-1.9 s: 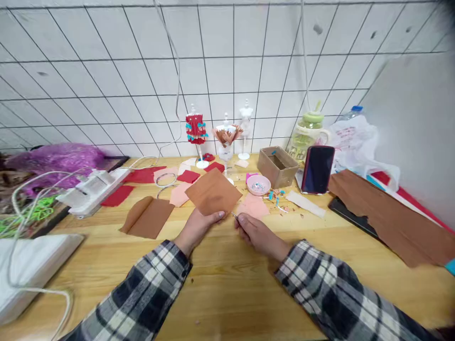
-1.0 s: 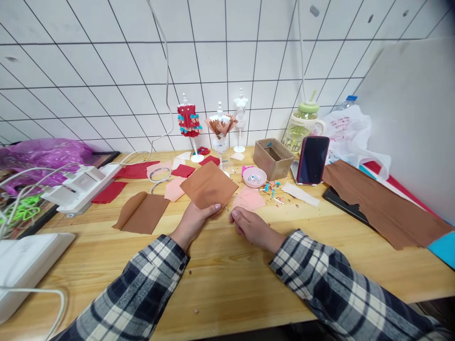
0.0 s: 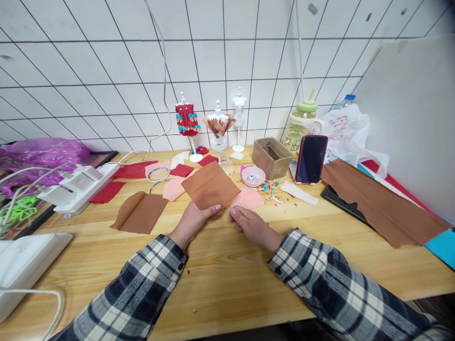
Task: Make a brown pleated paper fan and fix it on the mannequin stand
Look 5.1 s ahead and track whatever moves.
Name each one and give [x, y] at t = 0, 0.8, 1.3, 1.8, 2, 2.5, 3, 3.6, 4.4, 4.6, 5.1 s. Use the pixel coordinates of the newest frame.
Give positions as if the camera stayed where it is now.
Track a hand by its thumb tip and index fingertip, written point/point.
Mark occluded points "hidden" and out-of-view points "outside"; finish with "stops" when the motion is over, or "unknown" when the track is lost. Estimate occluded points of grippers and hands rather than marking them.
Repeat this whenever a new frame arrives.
brown crepe paper piece: [210, 187] [211, 186] [211, 187] [211, 187] [212, 187] [213, 187] [214, 188] [216, 189] [219, 197] stops

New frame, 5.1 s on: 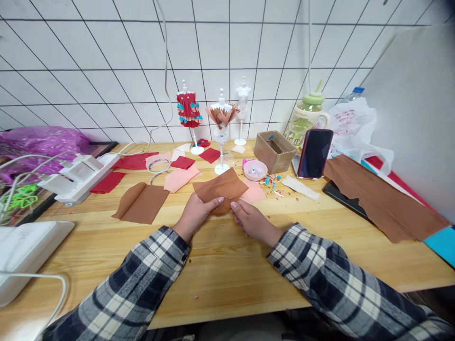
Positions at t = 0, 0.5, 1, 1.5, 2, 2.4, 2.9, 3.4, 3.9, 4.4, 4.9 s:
left hand: [225, 198]/[223, 185] [225, 199]/[220, 184] [227, 201]/[223, 187] [228, 203]/[223, 187] [230, 204]/[224, 187] [230, 205]/[224, 188] [231, 206]/[226, 189] [233, 208]/[227, 191] [226, 199]/[220, 180] stops
right hand: [230, 201]/[236, 216] [230, 201]/[235, 216] [230, 201]/[236, 216] [230, 202]/[236, 215] [230, 201]/[234, 215] [230, 202]/[235, 215] [229, 200]/[233, 214] [229, 200]/[230, 213] [229, 200]/[229, 212] stops

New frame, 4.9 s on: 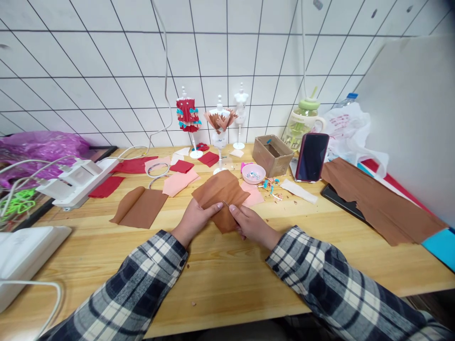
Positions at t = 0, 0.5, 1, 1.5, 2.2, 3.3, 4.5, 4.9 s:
brown crepe paper piece: [221, 195] [222, 195] [223, 197] [226, 196] [227, 197] [230, 202] stops
right hand: [227, 205]/[225, 214] [228, 205]/[226, 216] [228, 205]/[232, 220] [227, 205]/[233, 222] [228, 205]/[230, 219] [228, 204]/[233, 222] [229, 204]/[228, 216] [227, 205]/[226, 217]

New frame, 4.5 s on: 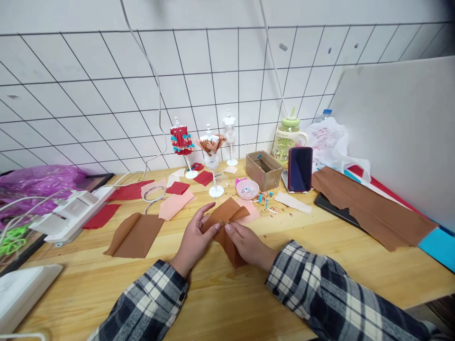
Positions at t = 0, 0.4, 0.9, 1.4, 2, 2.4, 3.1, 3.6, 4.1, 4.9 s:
brown crepe paper piece: [227, 220] [225, 221] [225, 220] [228, 223] [226, 229] [222, 228] stops
left hand: [222, 223]/[215, 204] [222, 223]/[215, 203] [222, 223]/[214, 203] [222, 223]/[215, 203] [225, 228]/[219, 205] [221, 221]/[217, 220] [222, 225]/[218, 217] stops

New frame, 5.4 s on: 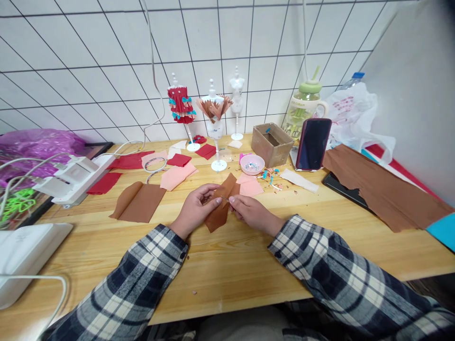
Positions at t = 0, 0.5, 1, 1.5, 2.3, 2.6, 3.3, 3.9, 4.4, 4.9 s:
brown crepe paper piece: [222, 203] [224, 201] [225, 202] [226, 202] [225, 204] [227, 203] [238, 191] stops
small brown crepe paper piece: hidden hidden hidden hidden hidden hidden [210, 205] [190, 194] stops
left hand: [224, 200]/[221, 189] [226, 202]/[224, 190] [227, 202]/[225, 191] [228, 204]/[224, 194] [228, 202]/[226, 195] [228, 203]/[229, 192] [207, 186]/[205, 173] [231, 204]/[228, 203] [228, 204]/[226, 203] [223, 205]/[220, 202]
right hand: [228, 197]/[232, 211] [228, 197]/[233, 210] [227, 197]/[233, 211] [227, 198]/[234, 212] [226, 198]/[231, 211] [228, 197]/[232, 211] [235, 189]/[233, 204] [231, 217]/[224, 203] [221, 221]/[227, 215] [226, 212]/[229, 206]

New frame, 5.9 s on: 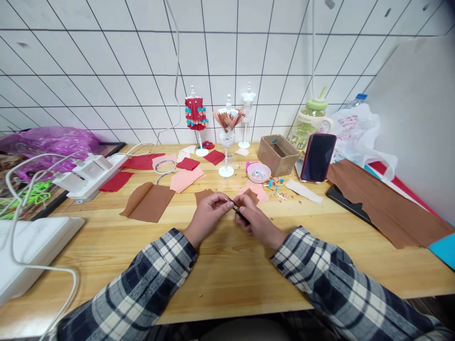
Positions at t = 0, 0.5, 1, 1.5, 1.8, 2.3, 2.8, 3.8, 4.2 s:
brown crepe paper piece: [250, 196] [250, 196] [250, 196] [250, 196] [250, 196] [250, 196] [250, 196] [235, 219] [232, 211]
small brown crepe paper piece: [203, 196] hidden hidden hidden hidden hidden [212, 199] [206, 196] [206, 196]
small dark thread snips: [240, 213] [237, 212] [241, 200] [240, 202] [238, 204] [240, 204] [252, 202] [259, 193] [260, 187]
left hand: [235, 204]/[230, 203] [213, 192]/[210, 194] [211, 186]/[215, 200] [227, 197]/[227, 198] [230, 200]/[227, 203] [226, 199]/[222, 203] [214, 192]/[211, 174] [241, 217]/[239, 218] [234, 206]/[237, 208]
right hand: [238, 208]/[234, 206] [237, 210]/[230, 206] [240, 207]/[241, 198] [240, 209]/[237, 201] [240, 210]/[236, 202] [248, 208]/[244, 205] [253, 206]/[247, 202] [247, 195]/[247, 201] [254, 188]/[249, 191]

